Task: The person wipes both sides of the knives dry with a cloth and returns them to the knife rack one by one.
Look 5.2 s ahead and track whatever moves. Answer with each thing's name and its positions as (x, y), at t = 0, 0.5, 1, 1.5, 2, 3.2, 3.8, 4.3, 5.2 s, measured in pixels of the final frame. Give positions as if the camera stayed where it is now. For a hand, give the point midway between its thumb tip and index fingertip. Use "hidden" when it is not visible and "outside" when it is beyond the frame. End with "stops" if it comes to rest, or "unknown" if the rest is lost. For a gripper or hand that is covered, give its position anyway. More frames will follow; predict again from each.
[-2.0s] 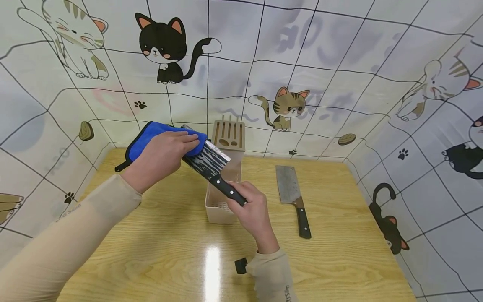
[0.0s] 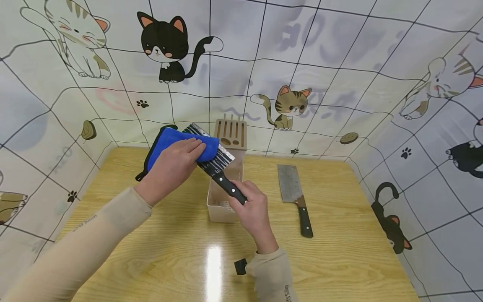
blue cloth with black trim: (177, 141) (164, 132) (163, 132) (175, 140) (184, 149) (186, 147) (170, 139) (164, 135) (189, 153)
left hand: (203, 152) (191, 139) (190, 139) (202, 150) (213, 160) (215, 159) (197, 147) (190, 141) (215, 164)

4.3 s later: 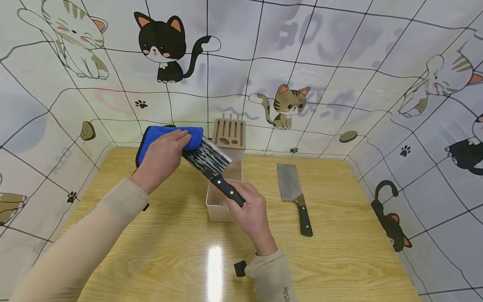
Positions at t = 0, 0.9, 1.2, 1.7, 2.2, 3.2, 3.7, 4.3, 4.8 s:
blue cloth with black trim: (162, 135) (188, 152) (190, 158) (195, 168) (197, 174) (193, 167) (201, 164) (192, 154) (177, 143)
black cleaver with ridged blade: (211, 163) (217, 157) (217, 151) (216, 152) (216, 153) (217, 151) (219, 149) (224, 154) (222, 159)
left hand: (188, 140) (214, 164) (219, 169) (223, 178) (226, 184) (220, 173) (227, 175) (218, 162) (202, 149)
right hand: (229, 189) (234, 189) (236, 188) (236, 188) (235, 189) (236, 189) (239, 187) stops

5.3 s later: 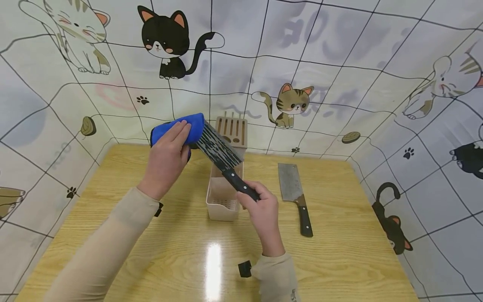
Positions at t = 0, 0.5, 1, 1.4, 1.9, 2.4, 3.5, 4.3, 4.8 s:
blue cloth with black trim: (175, 129) (190, 135) (209, 145) (211, 149) (215, 158) (214, 150) (198, 129) (184, 115) (191, 122)
black cleaver with ridged blade: (223, 157) (224, 157) (231, 165) (238, 174) (244, 184) (230, 156) (222, 158) (214, 158) (215, 156)
left hand: (191, 134) (207, 140) (229, 156) (235, 162) (239, 173) (236, 164) (220, 137) (199, 121) (207, 129)

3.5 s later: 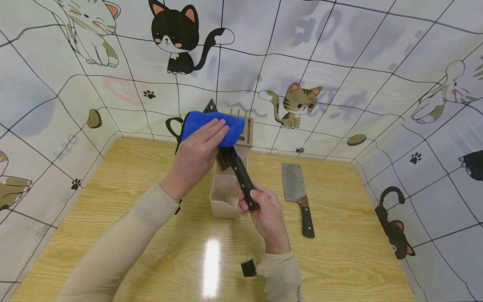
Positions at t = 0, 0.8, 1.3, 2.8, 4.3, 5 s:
blue cloth with black trim: (206, 126) (192, 112) (198, 119) (219, 146) (202, 133) (198, 130)
left hand: (227, 135) (207, 118) (214, 126) (242, 160) (218, 139) (214, 134)

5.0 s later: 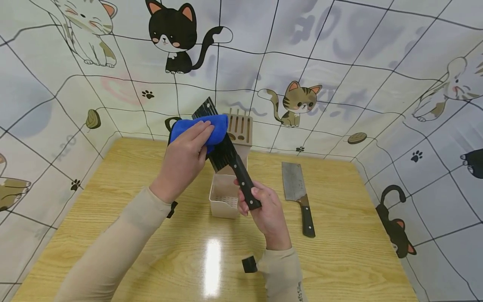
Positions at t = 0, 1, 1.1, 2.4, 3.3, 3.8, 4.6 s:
blue cloth with black trim: (196, 130) (210, 150) (211, 150) (196, 136) (177, 114) (181, 122) (198, 141)
black cleaver with ridged blade: (226, 153) (231, 141) (231, 141) (227, 150) (218, 153) (225, 147) (238, 141)
left hand: (212, 134) (234, 160) (235, 162) (221, 144) (195, 117) (199, 124) (221, 148)

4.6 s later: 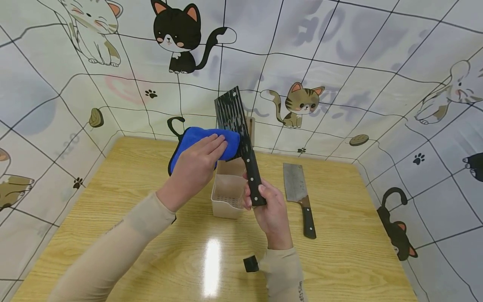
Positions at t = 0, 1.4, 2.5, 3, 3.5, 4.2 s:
blue cloth with black trim: (201, 141) (187, 151) (153, 176) (149, 181) (149, 180) (149, 185)
black cleaver with ridged blade: (241, 141) (241, 136) (254, 134) (258, 133) (261, 133) (269, 131)
left hand: (224, 148) (207, 156) (172, 177) (167, 182) (168, 178) (195, 167)
right hand: (254, 181) (260, 176) (280, 162) (287, 158) (294, 152) (302, 141)

